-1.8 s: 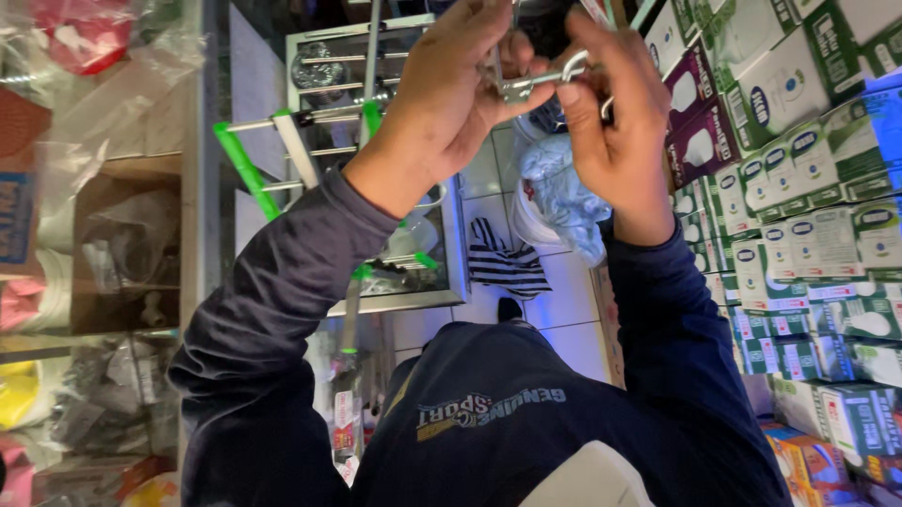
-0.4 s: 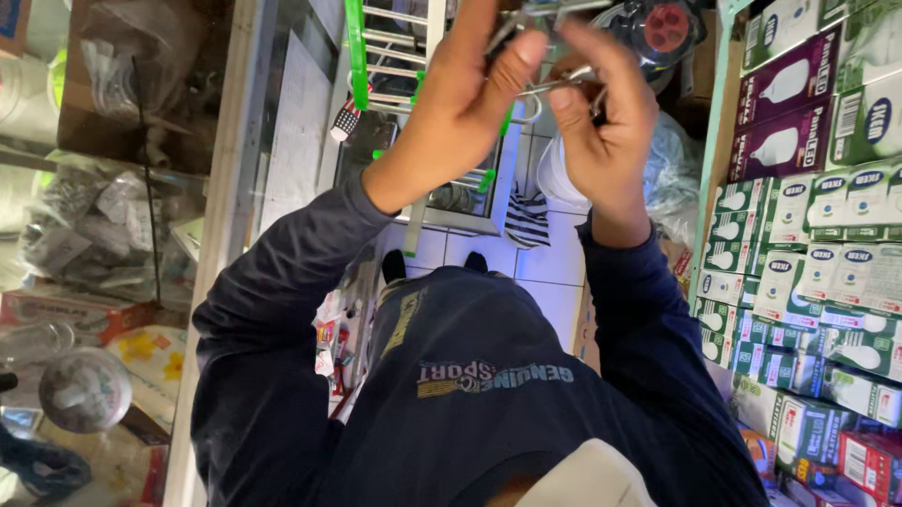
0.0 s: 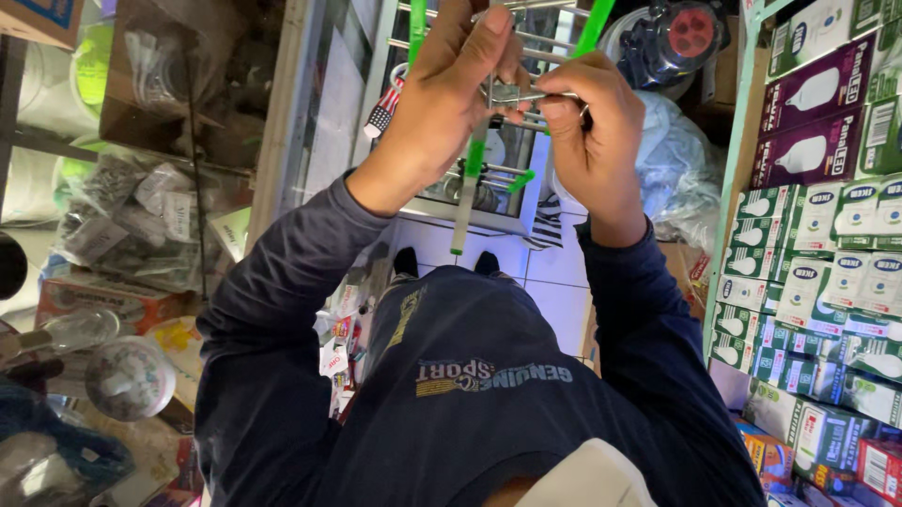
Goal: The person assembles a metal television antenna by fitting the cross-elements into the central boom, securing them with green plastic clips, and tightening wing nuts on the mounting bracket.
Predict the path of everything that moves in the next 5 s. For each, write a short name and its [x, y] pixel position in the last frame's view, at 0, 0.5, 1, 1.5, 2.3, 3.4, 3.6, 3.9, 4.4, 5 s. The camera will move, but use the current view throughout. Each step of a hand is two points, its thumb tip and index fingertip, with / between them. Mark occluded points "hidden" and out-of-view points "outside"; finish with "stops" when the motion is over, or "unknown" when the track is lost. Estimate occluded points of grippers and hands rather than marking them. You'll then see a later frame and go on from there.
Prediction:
metal TV antenna with green clips: [482, 120] [482, 140] [475, 125] [463, 69] [453, 108] [458, 133] stops
metal mounting bracket with U-bolt: [503, 87] [479, 86] [440, 109] [450, 93] [433, 125] [383, 213] [391, 207] [390, 198] [420, 167] [446, 165]
metal wing nut: [575, 101] [530, 78] [492, 104] [496, 146] [483, 148] [423, 233] [432, 225] [435, 211] [474, 202] [491, 193]
left hand: [495, 21]/[516, 9] [465, 38]/[478, 62] [421, 65]/[438, 67] [451, 120]/[437, 63] [416, 119]/[433, 89] [386, 219]/[388, 189] [391, 217]/[395, 181] [378, 202]/[394, 164] [397, 187]/[423, 134] [447, 194]/[436, 130]
right hand: [544, 99]/[550, 78] [529, 89]/[523, 44] [485, 116]/[478, 96] [497, 144]/[484, 142] [584, 160]/[562, 141] [502, 201]/[502, 185] [505, 209]/[508, 196] [532, 204]/[530, 189] [483, 200]/[471, 187] [500, 203]/[489, 175]

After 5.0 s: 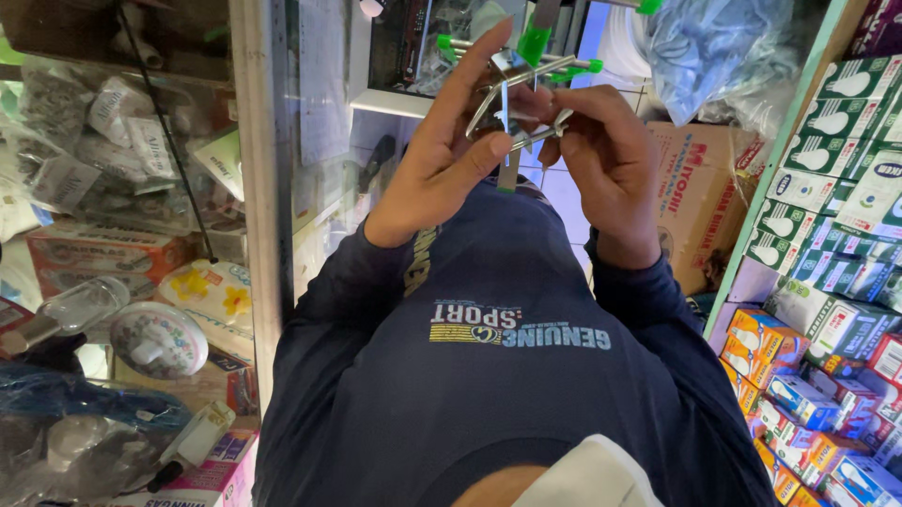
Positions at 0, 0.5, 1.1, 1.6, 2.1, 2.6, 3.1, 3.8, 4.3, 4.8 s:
metal TV antenna with green clips: [533, 42] [533, 42] [533, 42] [533, 42] [517, 55] [512, 53] [511, 42] [516, 37] stops
metal mounting bracket with U-bolt: [507, 101] [517, 103] [565, 157] [533, 175] [541, 127] [540, 129] [520, 123] stops
metal wing nut: [560, 124] [549, 139] [578, 177] [551, 195] [556, 158] [554, 161] [545, 154] [546, 150] [535, 152] [535, 152]
left hand: [509, 146]/[492, 43] [521, 148]/[511, 49] [545, 201]/[568, 104] [485, 193]/[486, 129] [489, 152]/[500, 112] [528, 171]/[506, 84] [526, 133]/[518, 80] [511, 126]/[518, 80] stops
right hand: [570, 136]/[559, 99] [558, 153]/[558, 121] [556, 199]/[564, 127] [520, 201]/[547, 151] [525, 160]/[559, 110] [530, 160]/[560, 112] [532, 171]/[555, 127] [592, 159]/[579, 128] [595, 174]/[575, 131] [600, 157]/[572, 125]

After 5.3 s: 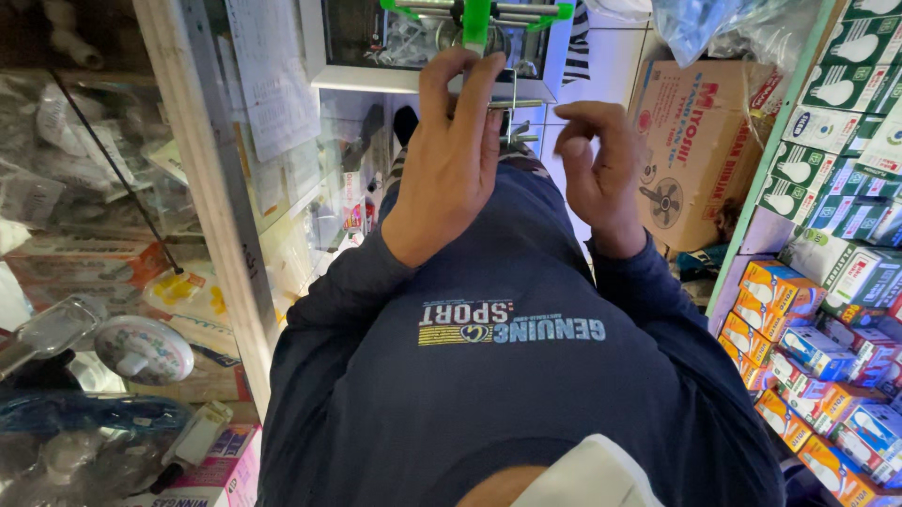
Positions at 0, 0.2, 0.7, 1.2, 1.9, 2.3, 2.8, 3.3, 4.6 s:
right hand: [559, 136]/[560, 104] [561, 169]/[558, 103] [567, 154]/[556, 102] [526, 137]/[531, 115] [537, 147]/[542, 126] [516, 160]/[530, 132] [524, 143]/[532, 118] [536, 156]/[544, 134] [545, 152]/[554, 127]

